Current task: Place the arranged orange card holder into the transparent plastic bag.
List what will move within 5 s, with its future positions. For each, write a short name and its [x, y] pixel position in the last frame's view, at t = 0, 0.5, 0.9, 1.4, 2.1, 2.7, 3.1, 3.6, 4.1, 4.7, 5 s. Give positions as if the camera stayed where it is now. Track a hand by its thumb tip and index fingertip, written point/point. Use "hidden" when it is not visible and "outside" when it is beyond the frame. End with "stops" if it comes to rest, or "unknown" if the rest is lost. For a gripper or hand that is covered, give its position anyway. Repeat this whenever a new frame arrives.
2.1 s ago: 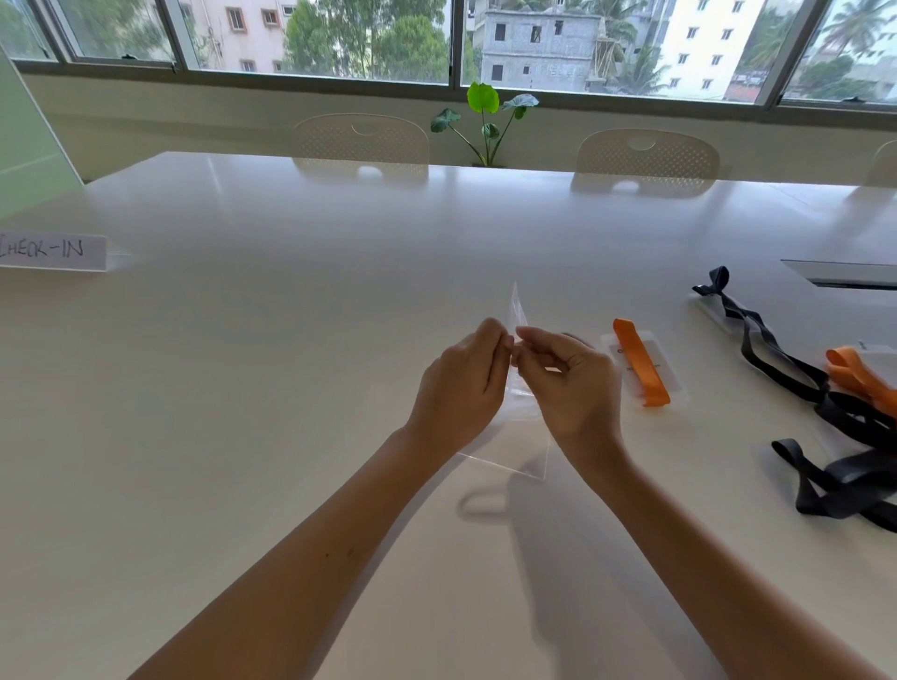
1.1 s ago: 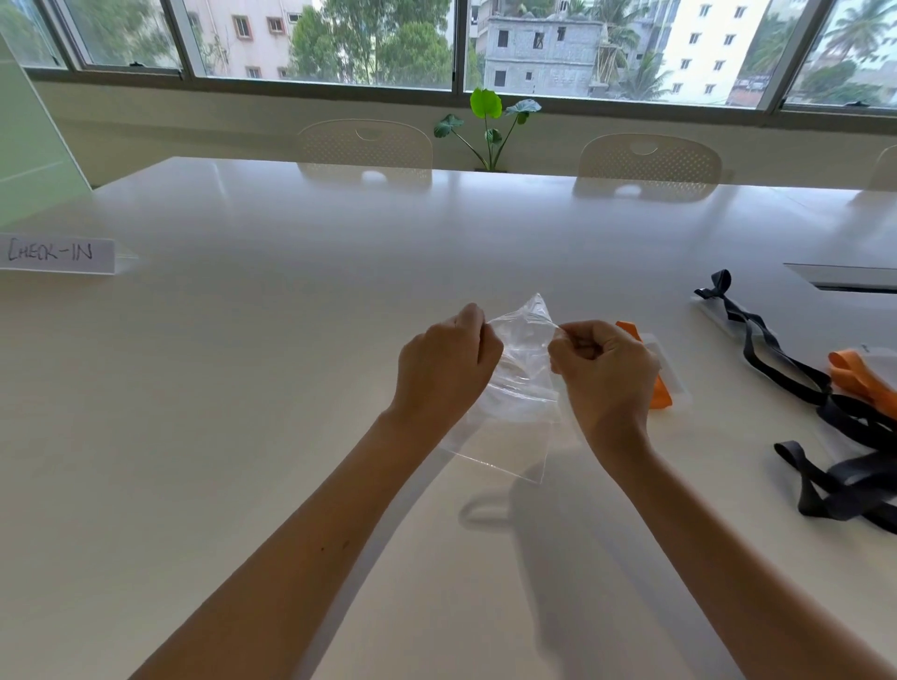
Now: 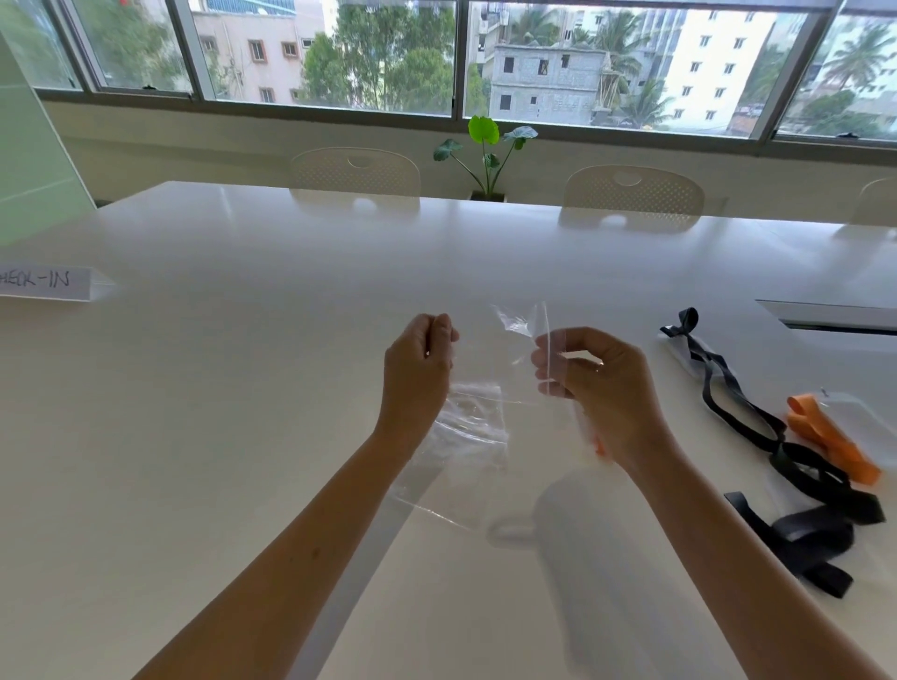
transparent plastic bag: [499, 353] [508, 345] [499, 346] [514, 379] [508, 366] [512, 370] [520, 372] [509, 374] [510, 370] [515, 381] [513, 379]
card holder with orange lanyard: [597, 442] [597, 442] [597, 442] [597, 442] [597, 442] [594, 396] [586, 389] [601, 367] [592, 347] [574, 347] [559, 364]
left hand: [441, 319]/[455, 343] [445, 314]/[456, 338] [476, 326]/[451, 295] [555, 435]/[538, 325] [541, 399]/[516, 322] [546, 403]/[521, 328] [550, 410]/[530, 331] [541, 409]/[516, 335] [534, 401]/[504, 325] [537, 411]/[511, 335] [547, 415]/[519, 336]
right hand: [543, 358]/[538, 344] [540, 381]/[552, 301] [538, 389]/[544, 304] [526, 418]/[518, 335] [608, 400]/[629, 397] [588, 442]/[606, 408] [593, 412]/[608, 418] [621, 371]/[639, 370] [602, 353]/[611, 345] [589, 335]/[596, 334] [580, 350]/[585, 342]

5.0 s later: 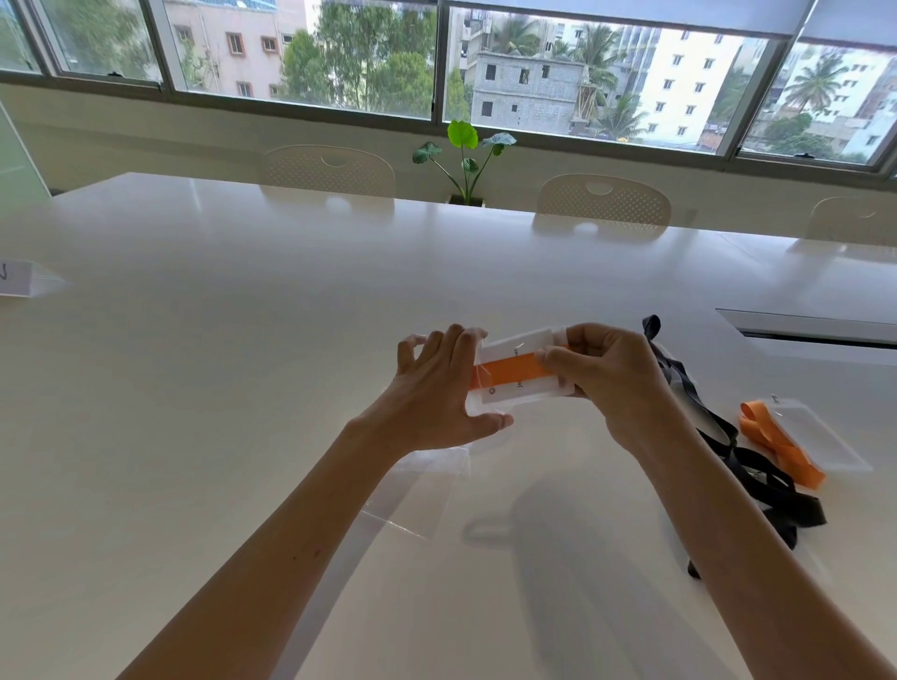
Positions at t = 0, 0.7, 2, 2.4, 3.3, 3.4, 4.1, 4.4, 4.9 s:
transparent plastic bag: [474, 384] [497, 395] [468, 459] [473, 430] [487, 429] [484, 432] [478, 421] [492, 360] [507, 339]
card holder with orange lanyard: [513, 370] [491, 399] [462, 466] [478, 433] [488, 436] [481, 442] [479, 433] [494, 369] [508, 341]
left hand: [506, 420]/[481, 340] [536, 428]/[511, 341] [477, 384]/[462, 379] [475, 352]/[465, 354] [465, 375]/[478, 361] [464, 372]/[478, 360] [484, 342]/[491, 335] [465, 327]/[466, 334] [466, 328]/[467, 334]
right hand: [538, 356]/[543, 348] [498, 383]/[522, 378] [505, 387]/[493, 388] [517, 397]/[498, 366] [522, 376]/[517, 365] [523, 384]/[516, 370] [506, 391]/[504, 380] [526, 345]/[531, 343] [564, 324]/[552, 333]

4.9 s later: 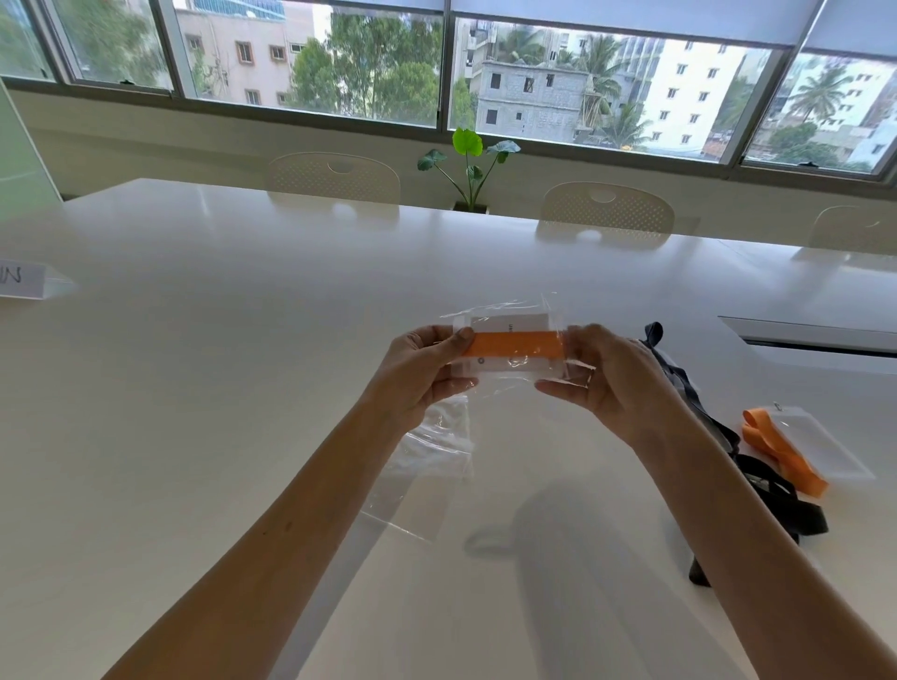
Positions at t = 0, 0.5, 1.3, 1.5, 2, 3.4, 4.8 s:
transparent plastic bag: [510, 345] [511, 352] [505, 356] [504, 346] [505, 413] [526, 437] [583, 405]
card holder with orange lanyard: [512, 345] [512, 351] [506, 354] [507, 343] [505, 411] [526, 437] [584, 404]
left hand: [470, 333]/[471, 339] [474, 331]/[472, 339] [481, 333]/[470, 323] [475, 328]/[463, 320] [496, 359]/[505, 313] [494, 375]/[501, 365] [505, 350]/[520, 361]
right hand: [567, 330]/[555, 339] [548, 347]/[546, 346] [548, 342]/[555, 345] [549, 341]/[537, 329] [538, 384]/[525, 353] [556, 394]/[536, 364] [606, 354]/[609, 361]

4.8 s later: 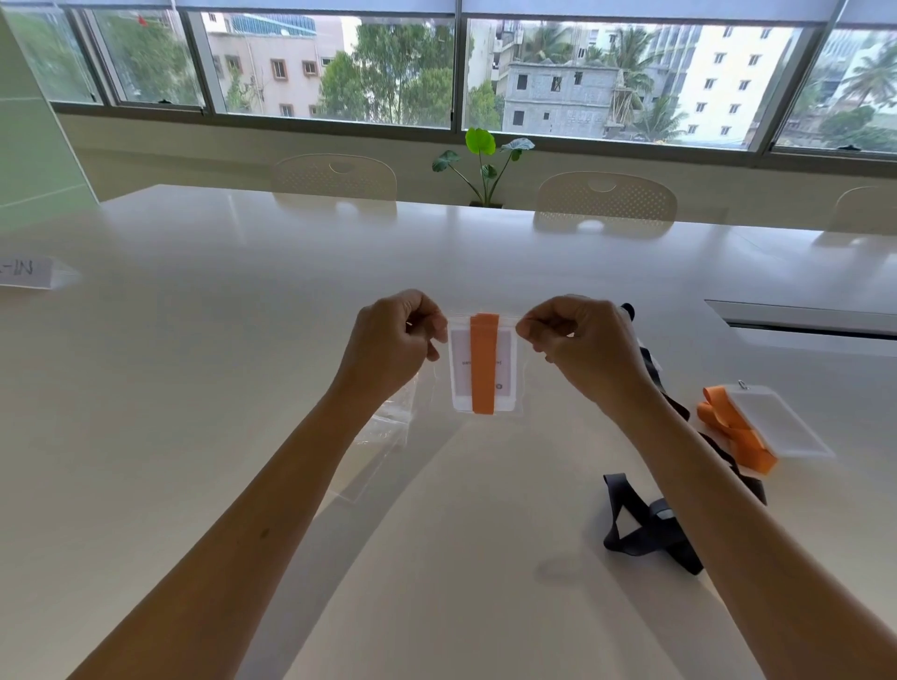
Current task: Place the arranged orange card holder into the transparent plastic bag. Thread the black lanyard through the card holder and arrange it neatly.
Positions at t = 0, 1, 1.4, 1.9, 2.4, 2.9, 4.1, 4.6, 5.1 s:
transparent plastic bag: hidden [491, 380] [497, 347] [475, 326] [475, 341] stops
card holder with orange lanyard: [484, 365] [490, 376] [492, 354] [474, 342] [475, 352] stops
card holder with black lanyard: [645, 358] [645, 358] [645, 358] [645, 358] [623, 346] [578, 334] [535, 306] [545, 299] [571, 253]
left hand: [428, 319]/[439, 328] [455, 326]/[462, 334] [442, 371]/[426, 345] [433, 389]/[420, 359] [435, 388]/[421, 359] [434, 385]/[424, 350] [515, 268]/[514, 285] [526, 286]/[544, 270] [528, 308]/[543, 331]
right hand: [521, 320]/[521, 326] [501, 381]/[510, 359] [500, 357]/[500, 353] [494, 336]/[502, 347] [606, 343]/[637, 350] [567, 341]/[575, 335] [567, 268]/[558, 289] [560, 272]/[555, 276] [596, 237]/[595, 239]

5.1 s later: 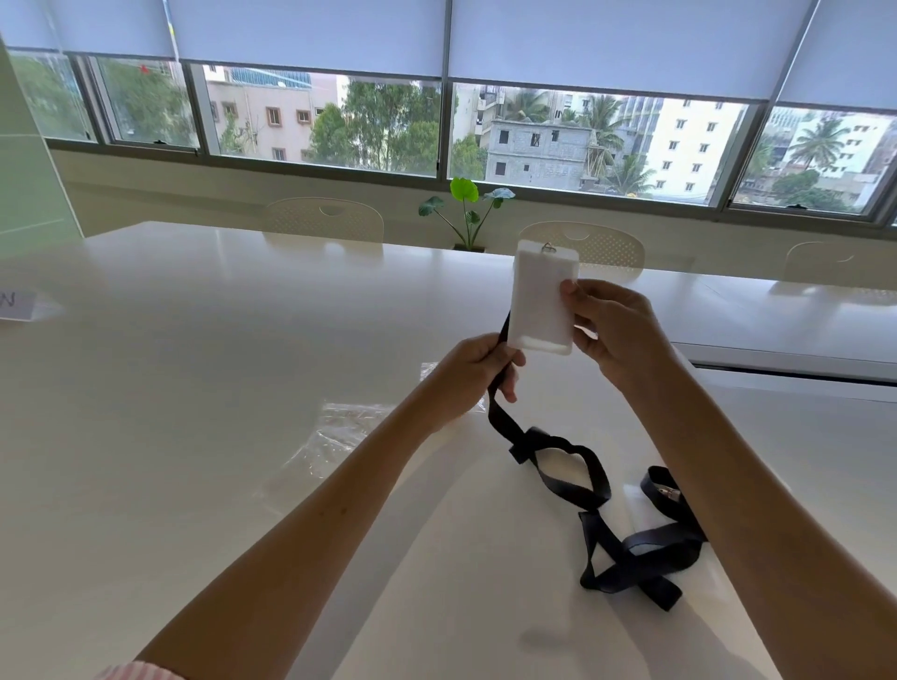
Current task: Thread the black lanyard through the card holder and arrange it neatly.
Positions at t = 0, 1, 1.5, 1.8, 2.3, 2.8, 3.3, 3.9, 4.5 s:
card holder with black lanyard: [542, 299] [546, 289] [541, 301] [523, 335] [533, 364] [533, 322] [544, 280] [525, 302] [537, 295]
left hand: [504, 348]/[518, 370] [510, 374]/[514, 399] [515, 363]/[516, 390] [484, 265]/[489, 283] [458, 326]/[454, 343] [513, 327]/[520, 309] [511, 357]/[519, 379] [503, 388]/[500, 403] [510, 439]/[536, 447]
right hand: [564, 285]/[563, 287] [570, 280]/[572, 288] [560, 298]/[565, 306] [543, 323]/[545, 320] [537, 344]/[532, 346] [539, 307]/[532, 319] [558, 273]/[551, 282] [544, 295]/[536, 299] [554, 286]/[544, 283]

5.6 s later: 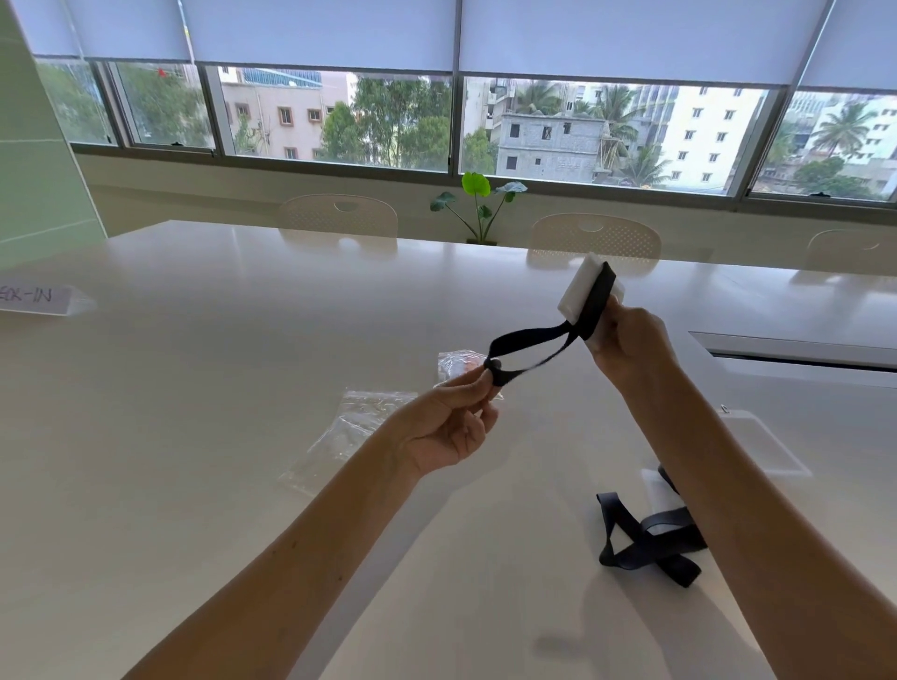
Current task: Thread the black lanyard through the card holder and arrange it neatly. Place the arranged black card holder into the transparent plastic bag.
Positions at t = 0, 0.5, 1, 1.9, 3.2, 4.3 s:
card holder with black lanyard: [591, 299] [564, 299] [559, 294] [515, 358] [540, 428] [539, 432]
left hand: [496, 381]/[503, 370] [512, 397]/[516, 412] [537, 414]/[529, 435] [511, 327]/[536, 355] [507, 447]/[499, 414] [367, 416]/[356, 401]
right hand: [602, 301]/[596, 296] [582, 291]/[566, 292] [579, 284]/[561, 281] [537, 343]/[545, 348] [537, 422]/[545, 420] [375, 429]/[387, 417]

